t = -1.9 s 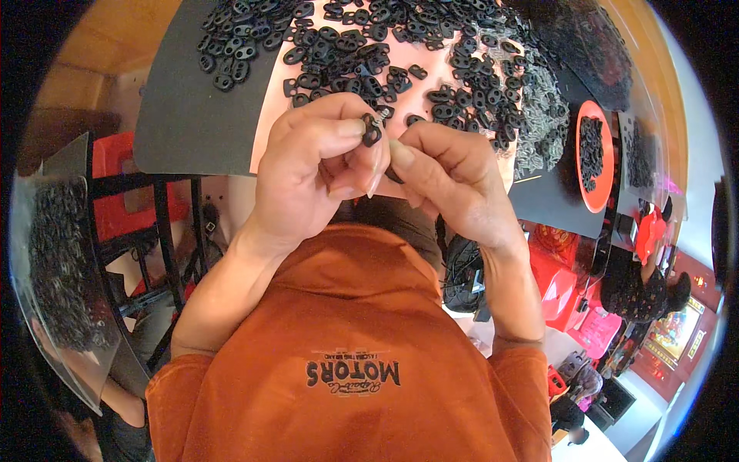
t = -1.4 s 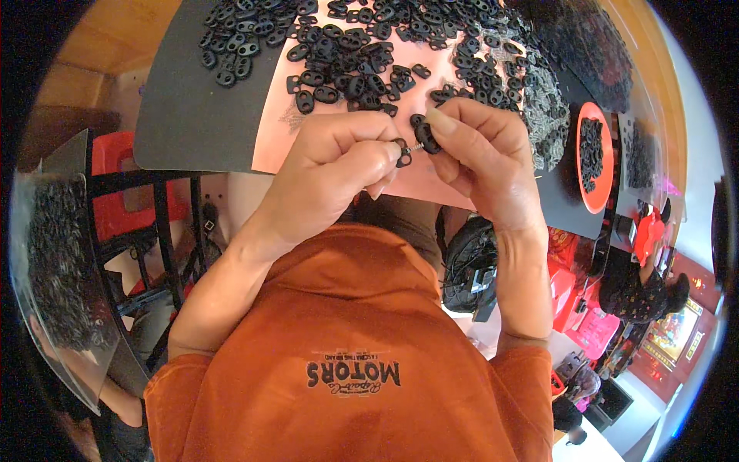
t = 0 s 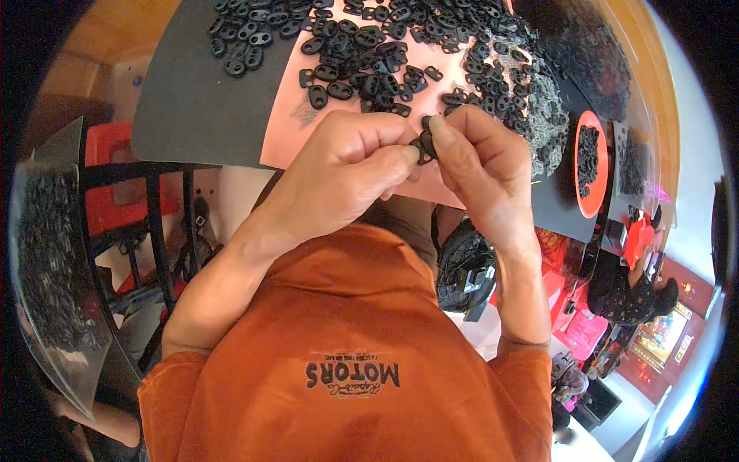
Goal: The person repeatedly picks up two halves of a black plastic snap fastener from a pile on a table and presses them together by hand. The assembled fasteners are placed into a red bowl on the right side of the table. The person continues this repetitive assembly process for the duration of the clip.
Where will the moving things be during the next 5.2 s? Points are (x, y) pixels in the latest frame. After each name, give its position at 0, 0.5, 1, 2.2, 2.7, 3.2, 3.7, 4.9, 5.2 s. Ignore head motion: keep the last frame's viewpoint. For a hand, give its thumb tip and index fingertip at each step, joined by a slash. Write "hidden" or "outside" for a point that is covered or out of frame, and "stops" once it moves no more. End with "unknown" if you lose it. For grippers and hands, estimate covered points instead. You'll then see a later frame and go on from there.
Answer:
black oval plastic fastener housing: (430, 137) (429, 141) (426, 164) (432, 169) (423, 176) (419, 170) (414, 186) stops
black plastic fastener insert with spring: (419, 151) (420, 155) (423, 155) (428, 166) (425, 162) (420, 160) (417, 178) stops
left hand: (412, 152)/(408, 178) (410, 146)/(405, 177) (406, 147)/(399, 186) (414, 164)/(409, 183) (416, 157)/(409, 184) (415, 157)/(389, 185) (406, 169)/(376, 199) (408, 175)/(382, 194) (405, 181)/(380, 197)
right hand: (435, 129)/(436, 152) (413, 161)/(429, 127) (411, 189)/(426, 145) (412, 189)/(428, 191) (401, 191)/(441, 181) (404, 192)/(424, 187) (410, 205)/(419, 211) (399, 202)/(414, 207) (397, 203)/(412, 211)

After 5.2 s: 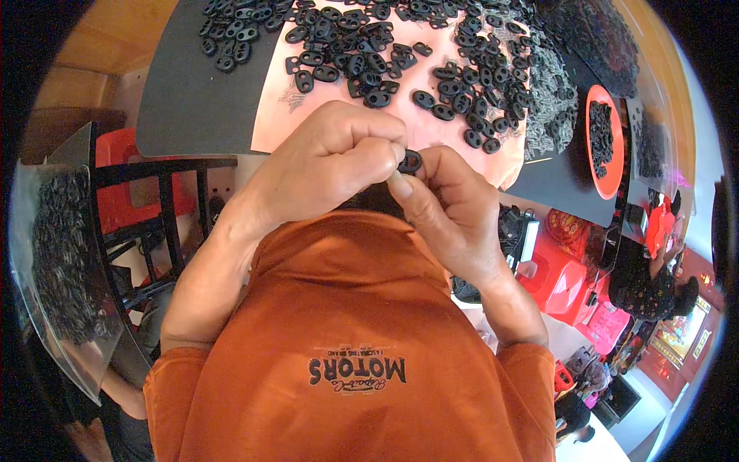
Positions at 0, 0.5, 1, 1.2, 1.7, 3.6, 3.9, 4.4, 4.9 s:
left hand: (393, 156)/(369, 176) (392, 157)/(371, 179) (399, 160)/(376, 185) (397, 160)/(371, 184) (395, 152)/(366, 180) (391, 143)/(366, 176) (389, 142)/(370, 176) (409, 136)/(389, 162) (433, 178)/(395, 169)
right hand: (391, 182)/(409, 190) (386, 193)/(416, 176) (399, 196)/(410, 156) (397, 195)/(414, 155) (384, 191)/(423, 163) (421, 144)/(411, 153) (425, 137)/(410, 155) (420, 139)/(408, 149) (426, 149)/(419, 184)

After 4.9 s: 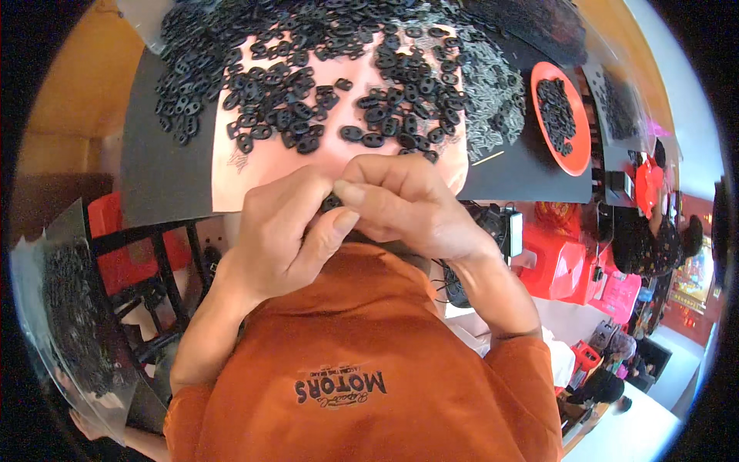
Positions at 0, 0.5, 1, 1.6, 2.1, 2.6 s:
black oval plastic fastener housing: (331, 203) (535, 129) hidden hidden hidden hidden
left hand: (360, 209)/(328, 208) (364, 234)/(314, 215) (358, 201)/(319, 212) (339, 182)/(306, 199) (321, 174)/(299, 195) (328, 171)/(309, 192)
right hand: (341, 187)/(347, 218) (550, 125)/(540, 141) (450, 79)/(445, 62) (354, 80)/(350, 63) (340, 76)/(346, 61) (350, 95)/(352, 86)

